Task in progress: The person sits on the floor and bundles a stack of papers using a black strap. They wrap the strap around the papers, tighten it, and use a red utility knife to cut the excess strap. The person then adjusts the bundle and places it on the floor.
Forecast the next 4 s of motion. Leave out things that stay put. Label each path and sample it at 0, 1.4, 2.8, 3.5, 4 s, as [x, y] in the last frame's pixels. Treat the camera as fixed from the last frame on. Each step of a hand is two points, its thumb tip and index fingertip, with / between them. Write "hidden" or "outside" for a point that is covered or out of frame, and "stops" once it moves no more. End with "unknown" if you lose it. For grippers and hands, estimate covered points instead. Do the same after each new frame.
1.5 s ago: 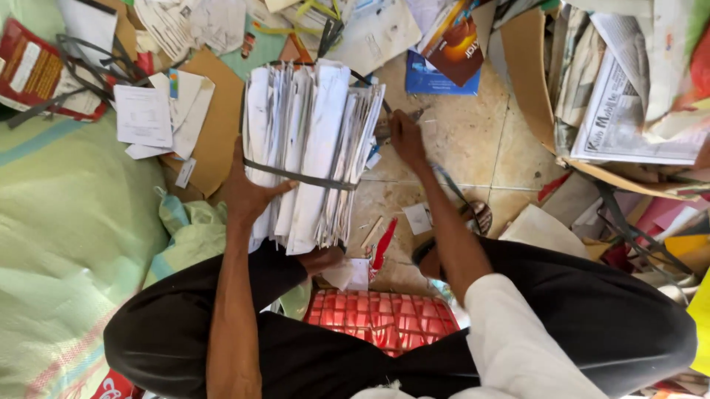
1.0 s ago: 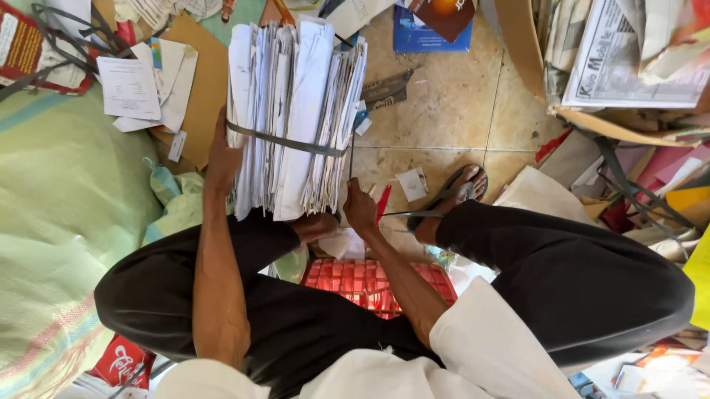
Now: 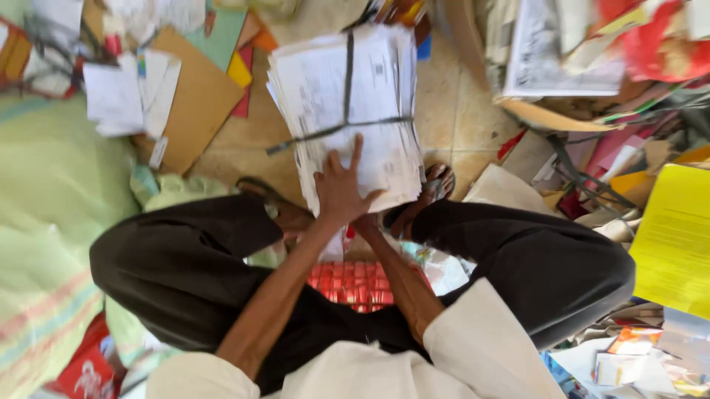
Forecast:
stack of white papers: [346, 120] [377, 112] [376, 111] [390, 130] [390, 130]
black strap: [345, 124] [380, 120] [378, 100] [389, 111] [375, 103]
left hand: [386, 189]/[362, 136] [408, 61]/[408, 22] [394, 166]/[437, 141] [425, 220]/[437, 169] [448, 201]/[451, 206]
right hand: [353, 215]/[358, 215] [375, 200]/[376, 199] [406, 258]/[396, 278] [428, 313]/[433, 303] [677, 152]/[675, 155]

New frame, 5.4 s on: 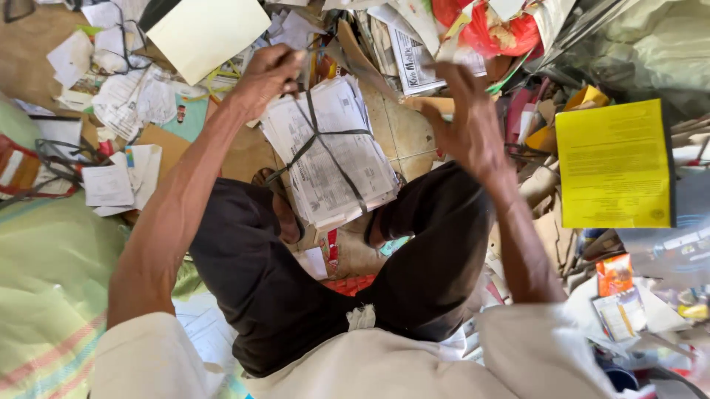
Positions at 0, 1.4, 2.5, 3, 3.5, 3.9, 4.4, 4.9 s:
black strap: [317, 134] [326, 129] [319, 139] [308, 139] [318, 142] [324, 139] [319, 143] [341, 143]
red utility knife: hidden [510, 296] [424, 204] [411, 208] [419, 219] [417, 213] [391, 185] [377, 192]
left hand: [300, 62]/[300, 62] [279, 53]/[275, 53] [305, 65]/[309, 74] [301, 65]/[310, 69] [335, 93]/[338, 96] [382, 166]/[386, 167] [390, 192]/[397, 162] [370, 179]/[372, 174]
right hand: [425, 103]/[425, 67] [493, 311]/[506, 299] [446, 207]/[439, 214] [412, 219]/[422, 210] [431, 209]/[408, 192] [428, 194]/[411, 171] [394, 197]/[394, 177] [382, 201]/[378, 182]

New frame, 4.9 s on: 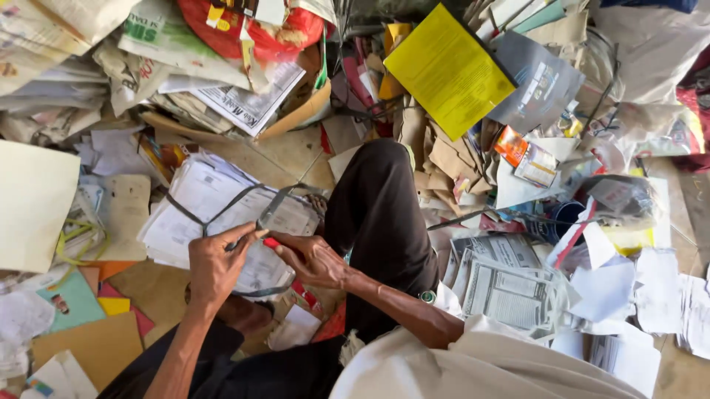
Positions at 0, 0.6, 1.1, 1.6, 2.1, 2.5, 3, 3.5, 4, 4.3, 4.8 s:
black strap: [206, 225] [208, 224] [212, 220] [214, 224] [207, 224] [182, 220] [175, 220] [172, 223] [198, 217] [211, 210] [176, 220]
red utility knife: [272, 243] [303, 268] [328, 276] [333, 310] [333, 317] [342, 308] [347, 293] [350, 290] [404, 258] [434, 270] hidden
left hand: [258, 235]/[257, 229] [149, 196]/[148, 191] [145, 189]/[141, 193] [153, 190]/[150, 194] [148, 189]/[146, 190] [138, 183]/[140, 178] [137, 182]/[141, 180] [142, 182]/[144, 173] [147, 181]/[153, 179] [148, 172]/[152, 177] [134, 158]/[137, 161]
right hand: [281, 248]/[267, 233] [310, 275]/[302, 275] [334, 296]/[320, 284] [355, 331]/[326, 300] [339, 329]/[330, 319] [360, 326]/[359, 319] [364, 312]/[362, 301] [368, 308]/[365, 299] [423, 273]/[433, 264] [438, 272]/[432, 271] [276, 246]/[275, 208]

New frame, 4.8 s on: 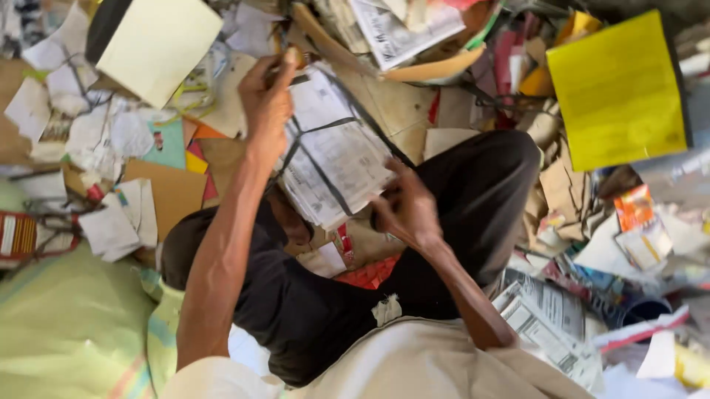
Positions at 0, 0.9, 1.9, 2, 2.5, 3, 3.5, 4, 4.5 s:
black strap: [301, 134] [311, 158] [302, 143] [302, 144] [302, 157] [306, 154] [314, 160] [316, 174] [305, 189]
left hand: [293, 58]/[292, 63] [307, 150]/[306, 153] [291, 149]/[295, 137] [289, 148]/[292, 136] [296, 147]/[291, 142] [303, 135]/[289, 138] [302, 155]/[270, 129] [352, 231]/[306, 171] [351, 226]/[300, 170]
right hand: [372, 199]/[388, 162] [336, 162]/[333, 157] [306, 146]/[313, 139] [305, 149]/[314, 142] [306, 140]/[306, 143] [315, 155]/[303, 155] [329, 155]/[324, 150] [332, 177]/[333, 178] [314, 172]/[323, 195]

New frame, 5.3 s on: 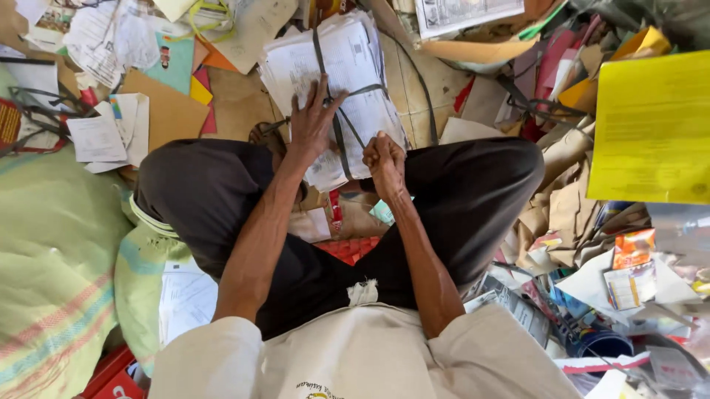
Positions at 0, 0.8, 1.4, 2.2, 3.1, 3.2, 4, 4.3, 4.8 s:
black strap: [336, 106] [343, 106] [346, 108] [347, 106] [360, 110] [359, 108] [372, 110] [367, 119] [363, 115]
left hand: [326, 135]/[344, 90] [354, 109]/[346, 105] [349, 108]/[344, 104] [350, 98]/[344, 95] [357, 105]/[353, 100] [362, 107]/[357, 101] [360, 109]/[363, 103] [368, 108]/[362, 106] [371, 106]/[359, 101]
right hand: [382, 134]/[378, 153] [396, 121]/[391, 140] [385, 137]/[349, 129] [341, 128]/[341, 118] [362, 130]/[357, 118] [362, 130]/[355, 119] [363, 134]/[363, 116] [359, 131]/[368, 128] [359, 128]/[370, 137]

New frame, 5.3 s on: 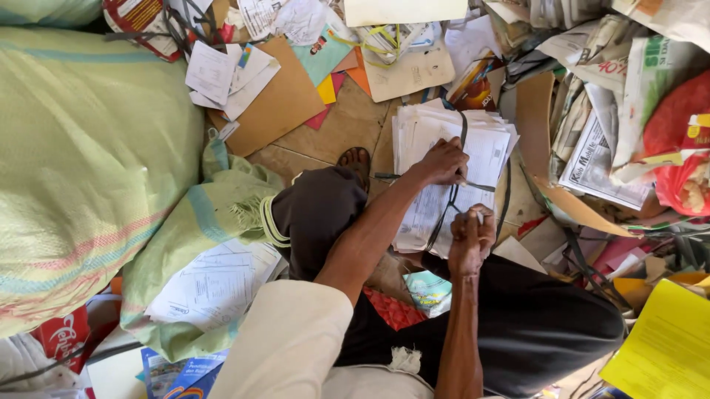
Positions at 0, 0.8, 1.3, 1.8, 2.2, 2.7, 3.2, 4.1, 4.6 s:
black strap: [456, 184] [441, 194] stops
bunch of loose white and colorful papers: [231, 78] [231, 78] [228, 64] [260, 38] [239, 20] [307, 8] [374, 2] outside [305, 170]
left hand: [465, 183]/[457, 177] [246, 100]/[194, 65] [251, 113]/[215, 93] [249, 87]/[245, 74] [226, 86]/[222, 79] [306, 71]/[303, 63] [330, 44]/[334, 37] [365, 17]/[364, 12] [157, 175]/[155, 175]
right hand: [472, 211]/[473, 208] [424, 137]/[438, 126] [417, 135]/[434, 124] [421, 135]/[438, 124] [428, 138]/[448, 127] [428, 139]/[448, 130] [430, 140]/[449, 132] [439, 142]/[459, 135] [431, 155]/[448, 138]

